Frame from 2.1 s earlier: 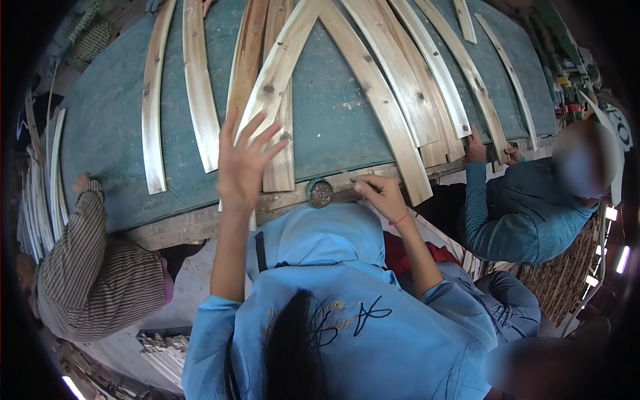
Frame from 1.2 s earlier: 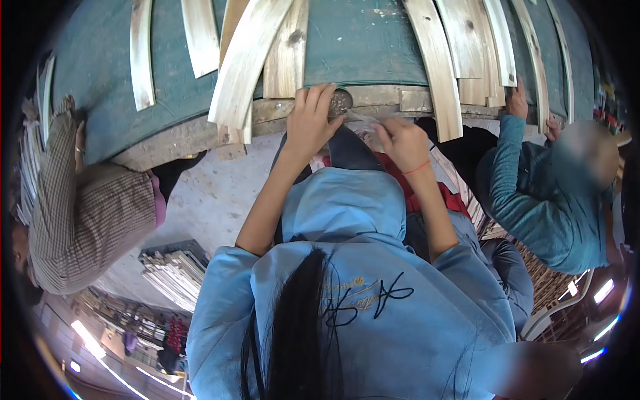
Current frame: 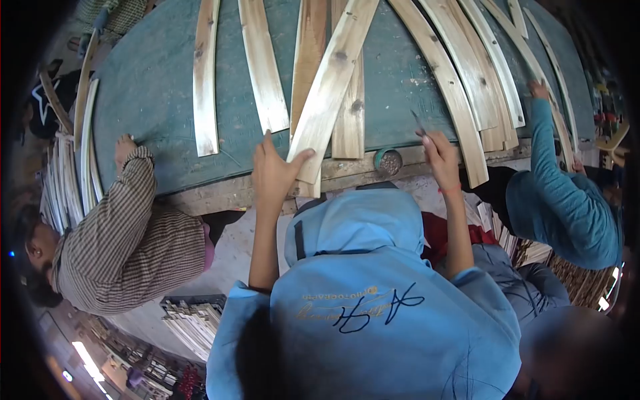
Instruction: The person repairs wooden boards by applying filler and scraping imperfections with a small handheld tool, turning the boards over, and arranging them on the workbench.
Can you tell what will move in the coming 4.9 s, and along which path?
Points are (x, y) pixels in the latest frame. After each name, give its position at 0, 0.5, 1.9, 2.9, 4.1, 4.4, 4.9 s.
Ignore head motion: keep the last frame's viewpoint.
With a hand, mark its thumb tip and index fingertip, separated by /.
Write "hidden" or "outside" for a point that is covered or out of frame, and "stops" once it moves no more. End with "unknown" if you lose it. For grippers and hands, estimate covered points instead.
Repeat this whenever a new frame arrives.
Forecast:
small metal putty knife: (420, 126) (384, 54) (420, 70) (379, 104) (425, 71) (416, 39) (407, 44)
pale wooden board with dark knots: (335, 70) (365, 72) (371, 93) (367, 125) (366, 126) (353, 135) (351, 138)
left hand: (309, 153)/(266, 135) (363, 182)/(323, 145) (341, 245)/(305, 218) (336, 264)/(305, 246) (292, 271)/(290, 261) (286, 287)/(277, 270) (273, 296)/(266, 279)
right hand: (423, 140)/(419, 136) (396, 61)/(393, 50) (426, 84)/(421, 79) (398, 100)/(384, 92) (433, 79)/(430, 73) (422, 42)/(420, 38) (413, 52)/(412, 46)

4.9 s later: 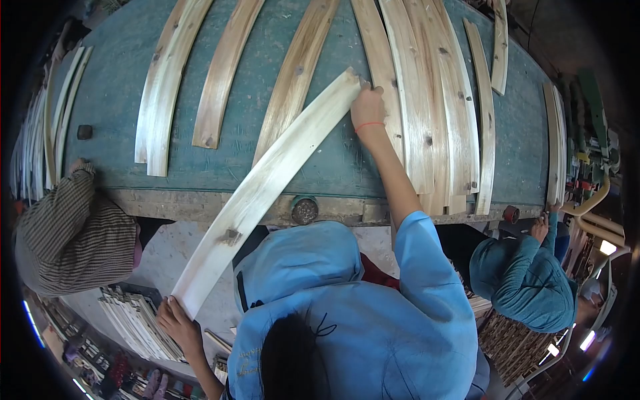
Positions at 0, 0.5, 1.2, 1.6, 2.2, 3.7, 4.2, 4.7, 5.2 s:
small metal putty knife: (360, 85) (355, 83) (361, 85) (358, 86) (357, 88) (357, 87) (408, 152) (413, 152) (421, 154)
pale wooden board with dark knots: (258, 185) (258, 184) (260, 187) (261, 187) (261, 199) (264, 190) (284, 179) (245, 131) (225, 98)
left hand: (176, 312)/(169, 297) (175, 316)/(168, 300) (180, 318)/(172, 299) (185, 319)/(176, 298) (200, 340)/(202, 323) (204, 337)/(205, 320) (206, 296)/(211, 311) (190, 248)/(205, 262) (216, 191)/(196, 182)
right hand: (364, 95)/(366, 88) (355, 96)/(358, 89) (357, 96)/(359, 92) (353, 89)/(355, 83) (360, 92)/(360, 90) (352, 95)/(350, 91) (405, 160)/(407, 164) (400, 162)/(434, 156) (408, 168)/(435, 158)

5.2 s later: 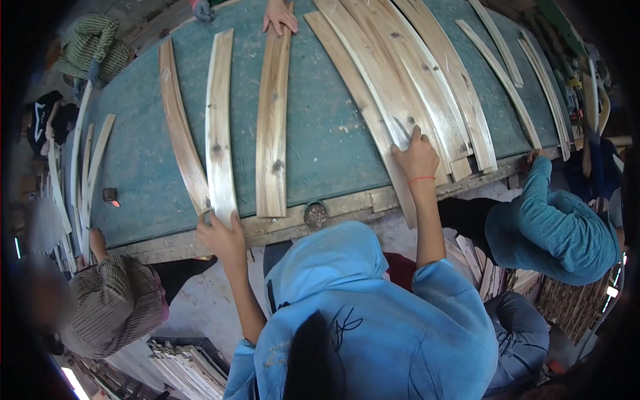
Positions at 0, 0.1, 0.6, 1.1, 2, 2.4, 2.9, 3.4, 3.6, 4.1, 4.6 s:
small metal putty knife: (403, 131) (416, 134) (399, 167) (388, 161) (365, 150) (352, 171) (336, 197) (319, 222) (305, 190) (269, 113) (262, 113)
pale wooden board with dark knots: (219, 135) (219, 141) (176, 137) stops
brown knotty wooden board marked 2: (273, 105) (273, 105) (273, 91) (269, 101) (256, 163) (247, 190) (242, 201) (242, 201) (242, 201) (246, 163) (246, 163)
light knotty wooden board marked 2: (366, 105) (366, 105) (367, 97) (361, 120) (329, 96) stops
left hand: (232, 215)/(213, 212) (262, 203)/(244, 193) (288, 179)/(262, 166) (284, 200)/(249, 181) (274, 286)/(239, 268) (260, 301)/(229, 287) (318, 233)/(304, 211) (316, 231)/(301, 207) (309, 238)/(290, 215) (265, 265)/(225, 248) (263, 267)/(224, 246)
right hand: (396, 148)/(418, 130) (406, 152)/(427, 133) (388, 180)/(416, 160) (401, 168)/(363, 165) (357, 163)/(375, 145) (335, 204)/(335, 201) (314, 219)/(317, 216) (330, 214)/(330, 211) (313, 191)/(314, 188) (279, 118)/(274, 112) (275, 120)/(271, 116)

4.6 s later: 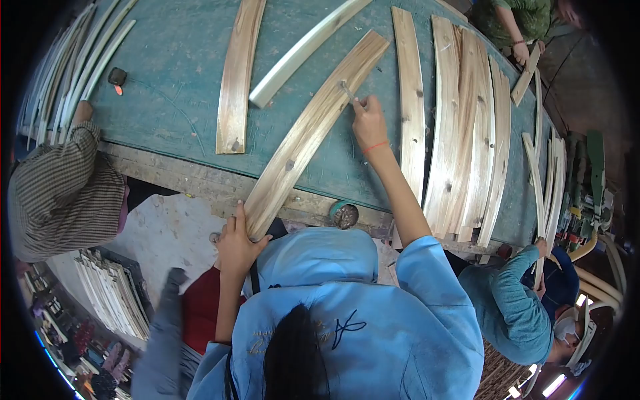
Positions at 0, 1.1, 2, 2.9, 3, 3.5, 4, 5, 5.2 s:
small metal putty knife: (349, 93) (347, 98) (394, 168) (381, 153) (383, 153) (351, 180) (299, 194) (436, 182) (446, 189)
brown knotty wooden board marked 2: (308, 130) (311, 130) (275, 209) (267, 248) (267, 251) (272, 269) (267, 261) (282, 155) (281, 145)
left hand: (268, 242)/(236, 202) (269, 243)/(238, 204) (242, 286)/(271, 269) (252, 307)/(271, 297) (250, 307)/(272, 297) (256, 322)/(280, 308) (257, 317)/(273, 297) (231, 255)/(269, 243) (224, 249)/(265, 239)
right hand: (357, 108)/(355, 101) (360, 104)/(357, 100) (395, 159)/(390, 154) (388, 150)/(379, 140) (388, 152)/(379, 142) (353, 186)/(342, 166) (302, 211)/(292, 171) (421, 192)/(413, 186) (431, 196)/(425, 190)

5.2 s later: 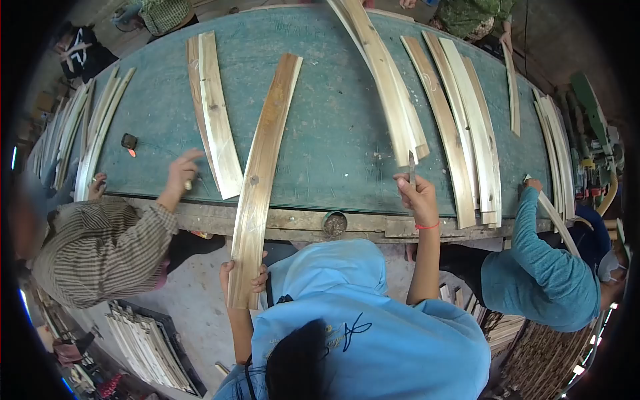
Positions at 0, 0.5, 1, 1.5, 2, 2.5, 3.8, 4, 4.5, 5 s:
small metal putty knife: (412, 170) (396, 173) (396, 172) (396, 176) (453, 180) hidden (396, 152) (392, 157) (399, 173) (436, 175)
brown knotty wooden board marked 2: (260, 170) (269, 171) (280, 175) (303, 144) (325, 90) stops
tan wooden board with chalk marks: (447, 125) (447, 125) (447, 125) (447, 125) (453, 138) (443, 143) (384, 143) (374, 142) (350, 157) (354, 151)
left hand: (227, 262)/(264, 254) (258, 271)/(254, 256) (264, 290)/(236, 269) (283, 255)/(256, 231) (302, 171)/(282, 147) (352, 168)/(344, 156) (338, 240)/(322, 217) (318, 244)/(299, 210) (284, 260)/(259, 229) (292, 252)/(298, 249)
right hand: (398, 180)/(394, 178) (381, 181)/(380, 180) (381, 182)/(380, 179) (385, 187)/(385, 184) (449, 184)/(460, 179) (451, 173)/(452, 181) (402, 152)/(385, 152) (397, 153)/(383, 163) (403, 160)/(389, 169) (446, 182)/(456, 181)

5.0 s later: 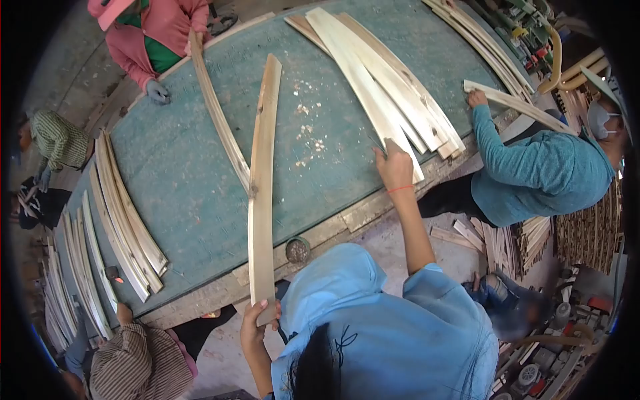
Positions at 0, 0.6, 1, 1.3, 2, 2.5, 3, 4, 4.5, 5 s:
small metal putty knife: (357, 151) (399, 128) (385, 146) (374, 161) (344, 202) (330, 200) (332, 204) (343, 197) hidden hidden
tan wooden board with chalk marks: (261, 185) (270, 133) (278, 142) (263, 128) (278, 124) stops
pale smooth wooden board: (368, 92) (357, 91) (354, 100) (343, 106) (298, 146) (285, 189) (290, 213) (314, 143) (324, 129) (274, 128)
left hand: (264, 301)/(273, 292) (275, 213)/(301, 209) (290, 207)/(314, 202) (282, 196)/(277, 211) (311, 218)/(331, 219) (297, 252)/(312, 239) (295, 267)/(309, 241) (327, 261)/(308, 224) (307, 233)/(303, 227) (273, 218)/(269, 215)
right hand: (372, 149)/(383, 141) (382, 142)/(376, 131) (372, 144)/(358, 137) (357, 158)/(347, 148) (330, 186)/(317, 187) (307, 204)/(303, 206) (311, 204)/(304, 206) (325, 187)/(316, 193) (377, 147)/(375, 142) (392, 129)/(391, 117)

